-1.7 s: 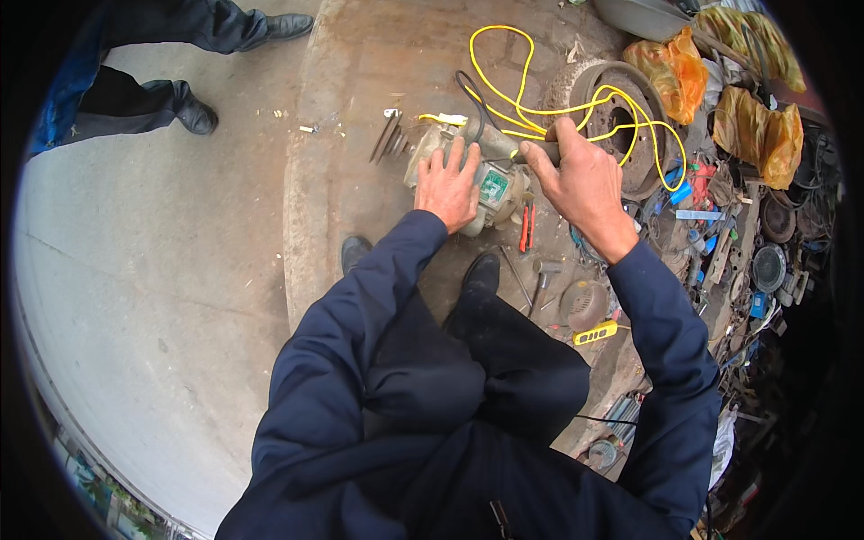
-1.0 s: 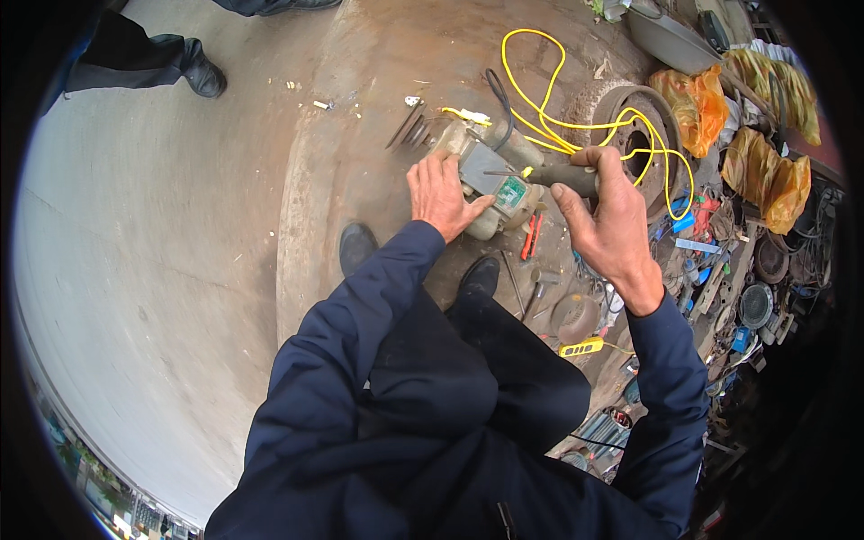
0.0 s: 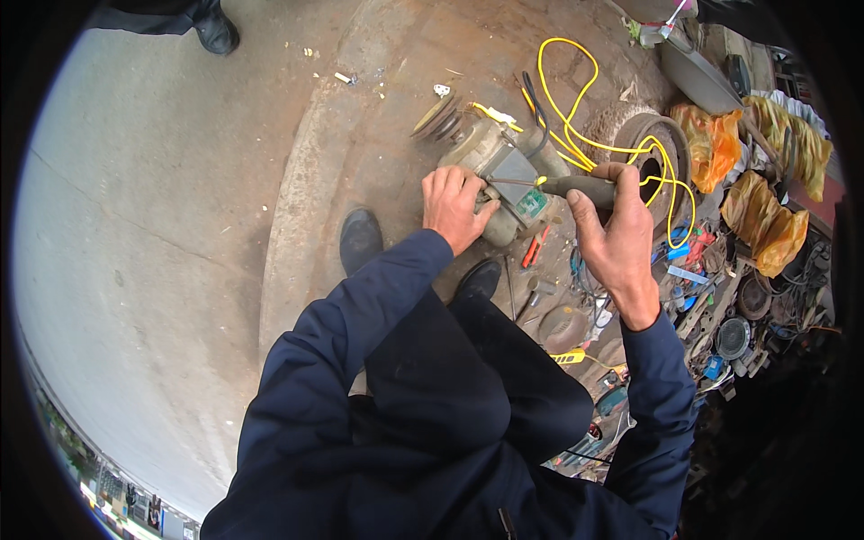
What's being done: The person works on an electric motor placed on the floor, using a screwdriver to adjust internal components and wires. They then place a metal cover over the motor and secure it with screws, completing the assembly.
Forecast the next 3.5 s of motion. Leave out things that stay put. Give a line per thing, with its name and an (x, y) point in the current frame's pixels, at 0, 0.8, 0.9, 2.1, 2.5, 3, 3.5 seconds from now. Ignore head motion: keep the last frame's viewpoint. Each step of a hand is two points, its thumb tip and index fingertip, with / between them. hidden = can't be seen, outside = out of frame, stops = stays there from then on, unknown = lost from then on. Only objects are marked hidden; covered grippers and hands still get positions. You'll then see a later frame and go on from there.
green-handled screwdriver: (556, 186) (559, 207) (557, 207) hidden hidden (530, 157) hidden
left hand: (493, 205)/(483, 188) (505, 207)/(493, 193) (505, 207)/(493, 193) (652, 100)/(634, 65) (528, 28)/(526, 9) outside (541, 10)/outside
right hand: (574, 196)/(599, 175) (578, 220)/(605, 211) (577, 219)/(604, 210) (525, 166)/(566, 157) (537, 172)/(569, 157) (547, 177)/(573, 161) (528, 165)/(566, 136)

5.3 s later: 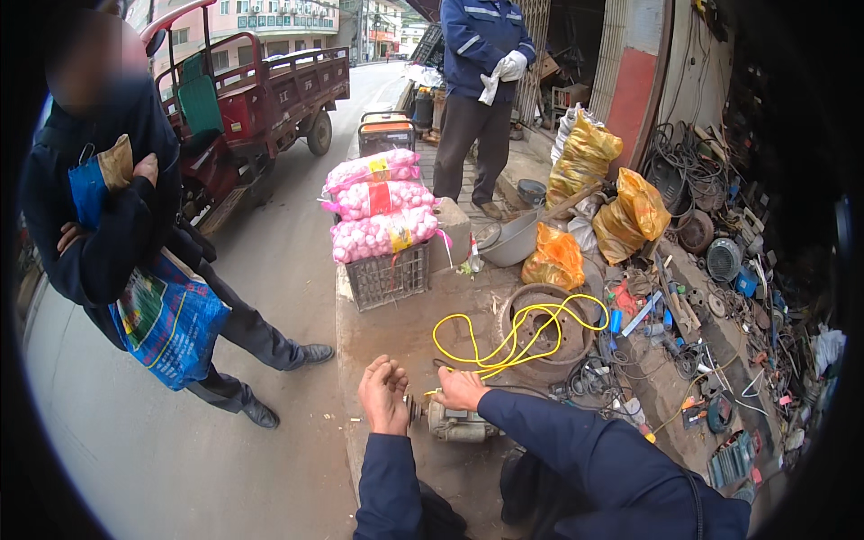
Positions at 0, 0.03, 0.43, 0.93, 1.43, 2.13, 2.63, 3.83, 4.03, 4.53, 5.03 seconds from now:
green-handled screwdriver: hidden hidden hidden hidden (533, 357) (562, 414) (576, 443) stops
round metal fan cover with stickers: hidden hidden hidden hidden hidden (608, 441) (608, 441) (618, 415) (530, 429) (476, 460) (472, 458)
left hand: (386, 362)/(384, 355) (386, 362)/(384, 355) (390, 360)/(388, 354) (400, 358)/(399, 352) (392, 374)/(390, 368) (423, 450)/(437, 447) (407, 439)/(416, 436) (409, 463)/(413, 467) (415, 469)/(420, 472) (443, 464)/(458, 469) (439, 466)/(437, 467)
right hand: (443, 395)/(442, 379) (444, 395)/(442, 379) (431, 396)/(432, 377) (441, 394)/(441, 377) (525, 362)/(535, 356) (557, 432)/(560, 432) (486, 406)/(482, 412) (635, 406)/(632, 406) (552, 414)/(548, 421) (489, 435)/(491, 434) (494, 435)/(487, 444)

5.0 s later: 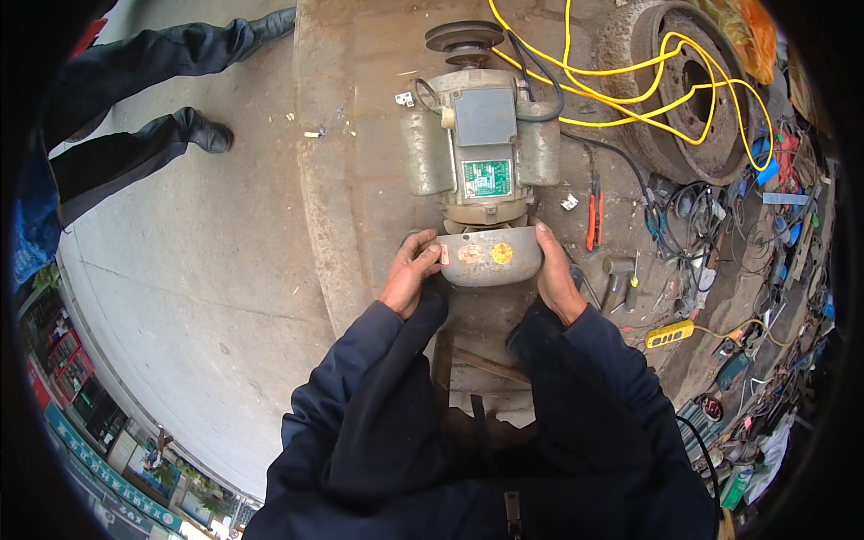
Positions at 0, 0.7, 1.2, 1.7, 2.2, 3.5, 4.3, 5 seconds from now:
round metal fan cover with stickers: (489, 255) (483, 228) (485, 227) (485, 224) (494, 216) stops
small hammer: (618, 278) (618, 278) (618, 278) (618, 278) hidden (617, 275) (642, 307) (642, 307)
low wooden stool: (475, 375) (475, 375) (475, 375) (475, 375) (475, 375) (475, 375) (475, 375) (431, 406)
left hand: (434, 243)/(434, 232) (429, 215)/(439, 199) (427, 205)/(440, 185) (409, 199)/(428, 186) (392, 229)/(401, 230) (341, 247)/(341, 243) (396, 363)/(389, 364) (407, 408)/(398, 409)
right hand: (542, 223)/(524, 218) (537, 196)/(515, 188) (534, 186)/(511, 183) (535, 180)/(520, 177) (601, 239)/(602, 242) (610, 296)/(622, 296) (604, 333)/(611, 336) (520, 410)/(528, 412)

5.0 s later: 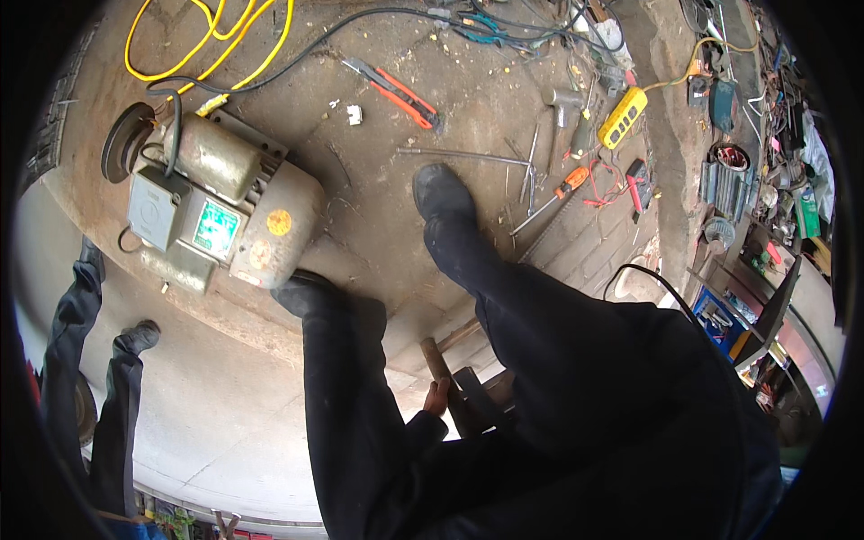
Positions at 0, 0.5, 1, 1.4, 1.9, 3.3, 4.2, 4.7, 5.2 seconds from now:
green-handled screwdriver: (585, 121) (585, 121) (585, 121) (585, 121) (585, 121) (585, 121) (585, 121) (580, 120) (564, 138)
orange-handled screwdriver: (563, 189) (563, 189) (563, 189) (563, 189) (563, 189) (544, 188) (562, 164) (556, 192) (556, 192)
low wooden stool: (455, 367) (505, 302) (483, 328) stops
left hand: (447, 376)/(446, 379) (415, 364)/(420, 360) (375, 396)/(381, 391) (361, 409)/(367, 405) (287, 391)/(292, 383) (314, 264)/(319, 255) (278, 296)/(283, 280) (266, 297)/(275, 285) (280, 286)/(281, 273)
right hand: (543, 300)/(554, 293) (523, 273)/(526, 264) (506, 217)/(507, 216) (490, 245)/(491, 240) (452, 231)/(456, 224) (556, 167)/(557, 174) (577, 136)/(579, 145) (572, 137)/(585, 139) (572, 164)/(569, 158)

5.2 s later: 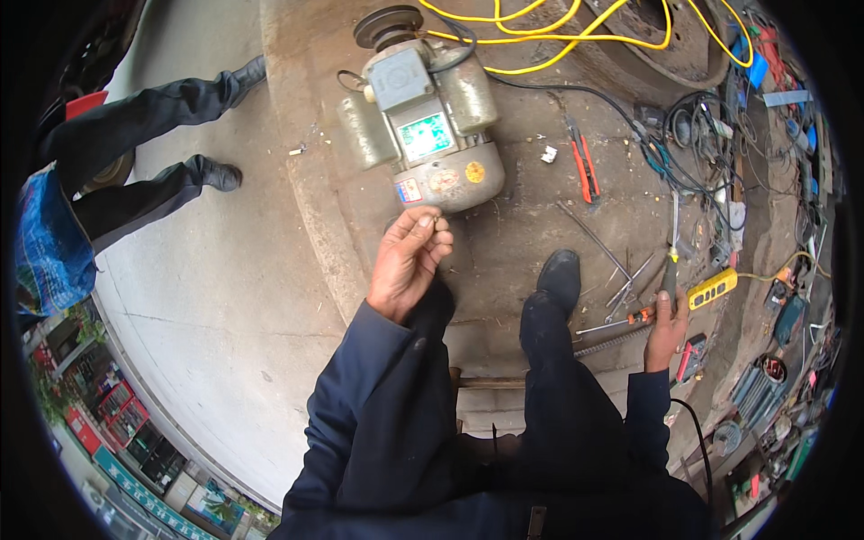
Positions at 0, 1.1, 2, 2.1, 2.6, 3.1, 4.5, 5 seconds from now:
green-handled screwdriver: (672, 266) (505, 168) (587, 118) (586, 120) (593, 144) (515, 184) (495, 154) (460, 148)
small screw: (436, 219) (414, 199) (400, 200) (401, 200) (411, 192) (425, 197) hidden hidden
left hand: (424, 219)/(433, 211) (395, 202)/(404, 193) (385, 202)/(396, 203) (385, 201)/(396, 205) (404, 196)/(417, 189) (409, 197)/(422, 190) (448, 177)/(444, 166) (450, 170)/(447, 157)
right hand: (664, 294)/(663, 290) (571, 159)/(571, 137) (626, 126)/(615, 123) (629, 127)/(619, 125) (665, 170)/(667, 147) (584, 189)/(592, 162) (551, 147)/(571, 121) (494, 136)/(510, 106)

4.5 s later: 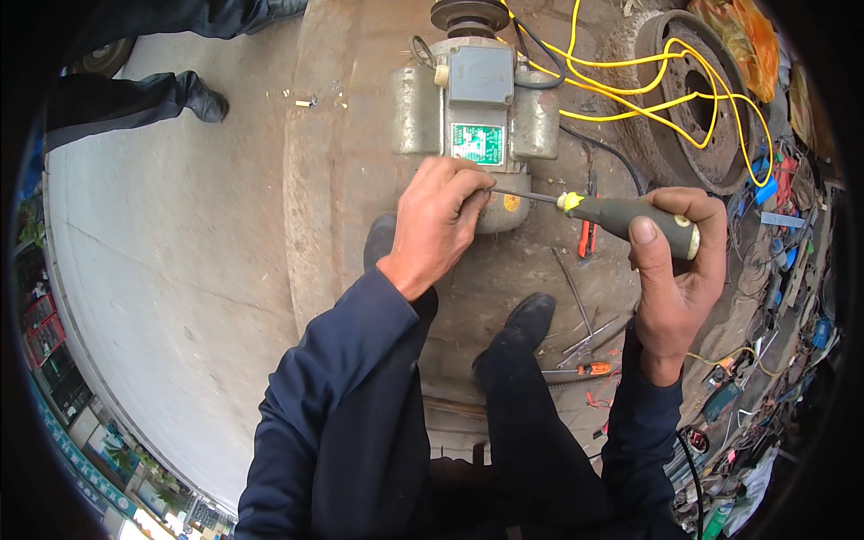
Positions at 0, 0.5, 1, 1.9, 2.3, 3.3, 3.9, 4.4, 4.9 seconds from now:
green-handled screwdriver: (594, 209) (567, 187) (533, 176) (536, 184) (540, 170) (480, 185) (491, 199) (489, 184) (492, 177)
right hand: (639, 223)/(658, 205) (599, 191)/(622, 170) (561, 182)/(581, 152) (576, 203)/(584, 170) (583, 181)/(595, 149) (515, 209)/(494, 177) (515, 218)/(519, 179) (528, 208)/(522, 169) (523, 180)/(551, 151)

